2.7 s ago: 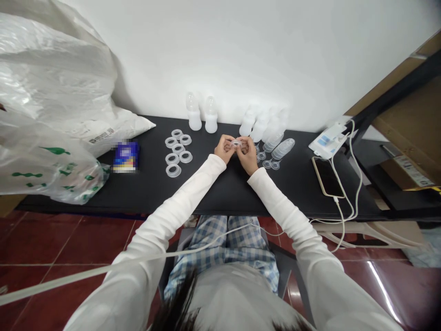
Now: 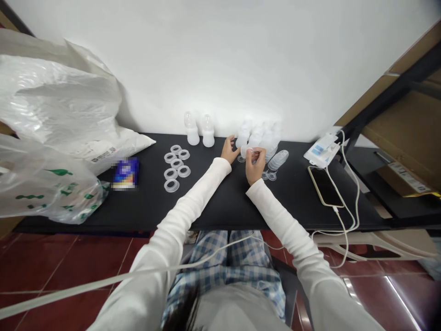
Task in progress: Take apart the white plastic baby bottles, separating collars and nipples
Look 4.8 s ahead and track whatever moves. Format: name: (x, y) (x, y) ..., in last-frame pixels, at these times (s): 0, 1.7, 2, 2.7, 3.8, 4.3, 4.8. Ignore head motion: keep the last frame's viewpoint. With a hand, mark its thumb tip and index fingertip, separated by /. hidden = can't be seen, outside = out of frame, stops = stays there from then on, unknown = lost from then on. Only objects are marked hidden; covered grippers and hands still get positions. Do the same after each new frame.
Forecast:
translucent bottle collar ring: (254, 153) (230, 159) stops
clear silicone nipple: (254, 155) (235, 159) stops
white plastic baby bottle: (242, 139) hidden (215, 156) stops
right hand: (249, 149)/(251, 150) (236, 159)/(232, 165) (234, 160)/(231, 157) (235, 160)/(230, 160) (234, 158)/(234, 162) (233, 158)/(232, 154) (234, 159)/(232, 156)

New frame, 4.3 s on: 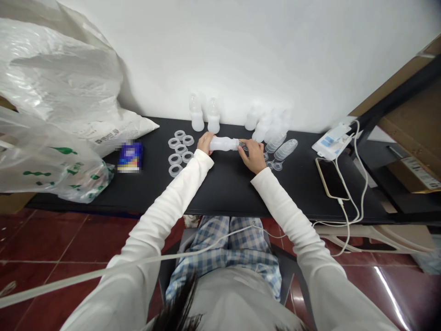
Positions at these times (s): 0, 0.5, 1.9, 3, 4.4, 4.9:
clear dome bottle cap: (272, 146) (272, 146) (272, 146) (274, 141) (245, 145) (244, 152)
left hand: (214, 127)/(215, 139) (213, 127)/(215, 139) (215, 133)/(218, 141) (215, 137)/(216, 137) (216, 129)/(217, 139) (221, 134)/(220, 143)
right hand: (238, 146)/(238, 143) (240, 147)/(238, 144) (233, 153)/(235, 145) (273, 133)/(274, 125) (248, 144)/(243, 139) (247, 146)/(241, 147)

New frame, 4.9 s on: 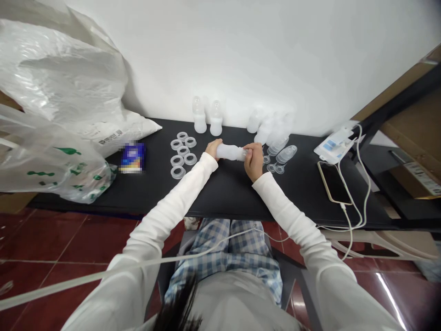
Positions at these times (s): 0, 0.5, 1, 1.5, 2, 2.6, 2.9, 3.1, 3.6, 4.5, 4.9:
translucent bottle collar ring: (240, 154) (245, 155) (254, 148) (215, 119) (201, 118) stops
clear silicone nipple: (246, 154) (254, 150) (261, 147) (216, 111) (200, 110) stops
white plastic baby bottle: (227, 152) (231, 154) (239, 149) (213, 132) (202, 128) stops
clear dome bottle cap: (247, 154) (251, 156) (261, 147) (216, 109) (200, 108) stops
translucent bottle collar ring: (190, 142) (190, 142) (190, 142) (190, 142) (190, 142) (234, 150) (229, 144) (229, 144) (235, 149) stops
clear silicone nipple: (249, 149) (249, 149) (249, 149) (249, 149) (249, 149) (249, 149) (244, 149) (242, 148) (237, 150) stops
left hand: (223, 136)/(222, 145) (229, 145)/(227, 148) (243, 157)/(236, 145) (218, 138)/(210, 135) (205, 137)/(194, 125) (237, 153)/(233, 148) (226, 133)/(224, 142) (225, 134)/(223, 143) (235, 140)/(233, 145) (236, 150)/(234, 149) (238, 151)/(233, 146)

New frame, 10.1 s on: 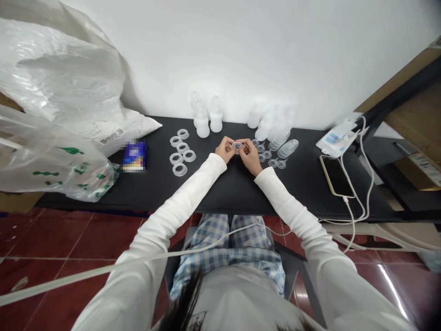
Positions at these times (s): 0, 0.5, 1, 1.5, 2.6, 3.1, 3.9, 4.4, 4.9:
translucent bottle collar ring: (237, 145) (233, 147) (282, 140) (279, 140) (239, 145) stops
clear silicone nipple: (237, 147) (237, 143) (284, 139) (281, 139) (244, 144) stops
white plastic baby bottle: (263, 129) (263, 129) (263, 125) (248, 127) (225, 148) (225, 144) (225, 147) (227, 144) (228, 145)
left hand: (239, 148)/(233, 145) (239, 147)/(231, 139) (263, 134)/(257, 123) (252, 133)/(245, 120) (232, 145)/(230, 143) (232, 151)/(228, 137) (230, 151)/(229, 141) (234, 151)/(230, 136) (234, 152)/(231, 137)
right hand: (236, 144)/(237, 142) (238, 143)/(239, 143) (280, 133)/(282, 133) (275, 133)/(276, 133) (246, 146)/(242, 144) (243, 147)/(242, 143) (243, 148)/(244, 152) (245, 144)/(244, 139) (247, 145)/(244, 148)

